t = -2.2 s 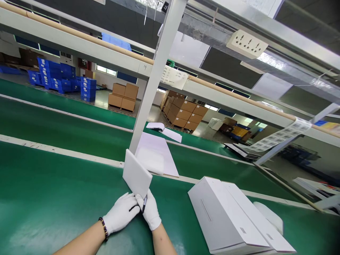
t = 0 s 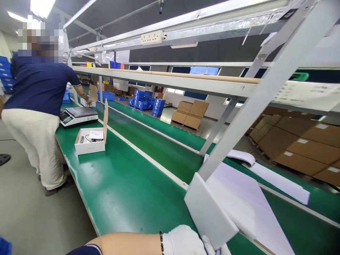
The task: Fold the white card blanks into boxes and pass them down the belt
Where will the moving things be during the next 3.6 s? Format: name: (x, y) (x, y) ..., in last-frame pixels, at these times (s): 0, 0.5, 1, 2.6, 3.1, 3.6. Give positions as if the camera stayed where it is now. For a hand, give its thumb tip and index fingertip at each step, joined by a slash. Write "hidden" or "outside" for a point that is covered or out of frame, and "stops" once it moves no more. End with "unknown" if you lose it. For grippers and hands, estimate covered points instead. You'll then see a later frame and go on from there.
white cardboard box: (91, 140) (91, 140) (94, 145) (186, 232) outside outside
white foam sheet: hidden hidden (199, 206) (182, 227) hidden hidden
black pen: hidden hidden (203, 248) outside outside outside
left hand: outside (103, 154)/(100, 147) (106, 155)/(104, 155) (171, 178)/(181, 176) (161, 219)/(168, 206) (148, 237)/(149, 209)

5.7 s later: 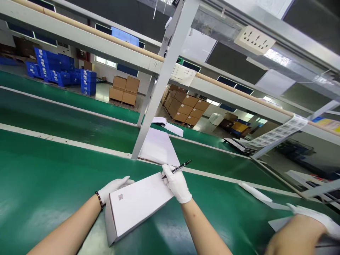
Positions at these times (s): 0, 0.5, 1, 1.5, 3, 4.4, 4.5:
white cardboard box: (139, 205) (140, 207) (152, 198) (165, 190) (229, 198) stops
white foam sheet: (153, 152) (153, 152) (153, 152) (153, 152) (153, 152) (149, 163) (149, 163)
black pen: (177, 169) (174, 169) (183, 196) (132, 208) (156, 159) (149, 190) (150, 189)
right hand: (163, 164)/(165, 176) (160, 167)/(165, 179) (165, 170)/(161, 169) (138, 200)/(135, 186) (154, 157)/(158, 154) (146, 179)/(147, 177) (146, 180)/(147, 177)

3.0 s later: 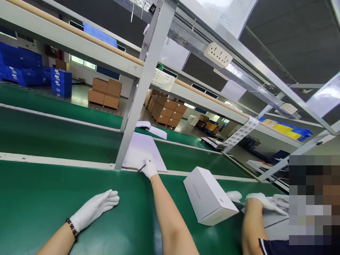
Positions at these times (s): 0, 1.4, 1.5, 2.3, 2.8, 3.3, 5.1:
white cardboard box: hidden hidden hidden hidden hidden outside (122, 222)
white foam sheet: (138, 160) (134, 175) (134, 174) (135, 175) (135, 176) (134, 176) (120, 214)
black pen: (141, 168) (136, 206) (136, 205) (137, 204) (137, 203) (137, 204) (187, 190)
left hand: (110, 189)/(118, 193) (111, 191)/(116, 195) (111, 191)/(116, 195) (113, 196)/(116, 197) unknown
right hand: (140, 166)/(143, 161) (132, 194)/(132, 190) (132, 194)/(132, 190) (130, 196)/(134, 194) (130, 196)/(133, 194) (132, 196)/(135, 194) (173, 171)/(171, 179)

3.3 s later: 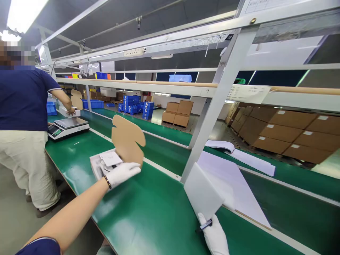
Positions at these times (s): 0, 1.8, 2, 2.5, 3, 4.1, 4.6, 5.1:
white cardboard box: (113, 162) (188, 216) (187, 214) (184, 236) (182, 230) (188, 206) (186, 235) (188, 238)
white foam sheet: (203, 192) (185, 214) (185, 214) hidden hidden hidden hidden hidden
black pen: (204, 226) (307, 254) (276, 245) outside outside outside outside (261, 234)
left hand: (136, 166)/(135, 165) (167, 165)/(173, 164) unknown
right hand: (199, 212)/(203, 215) (269, 208)/(264, 218) (254, 216)/(247, 221) unknown

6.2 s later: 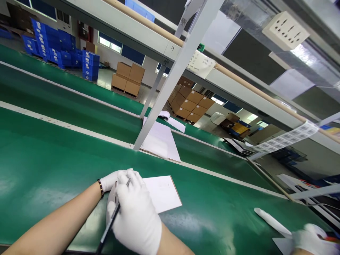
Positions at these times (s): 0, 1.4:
white cardboard box: (154, 195) (230, 185)
black pen: (113, 218) (160, 152)
right hand: (116, 204)/(115, 188) (156, 153)/(159, 151)

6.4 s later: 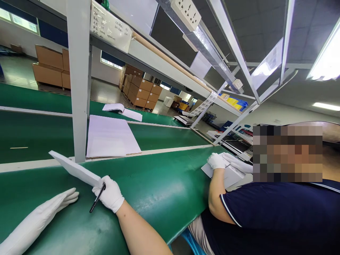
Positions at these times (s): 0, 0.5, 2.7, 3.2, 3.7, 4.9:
white cardboard box: hidden hidden hidden (66, 222) (71, 219) (70, 241)
white foam sheet: (75, 169) (80, 170) (95, 167) (71, 212) (65, 238) hidden
black pen: (97, 198) (98, 199) (105, 192) (99, 242) (83, 219) (133, 191)
right hand: (94, 190)/(99, 187) (95, 190)/(100, 188) (94, 186)/(103, 183) (100, 229)/(93, 218) (74, 220)/(75, 199) (123, 175)/(109, 182)

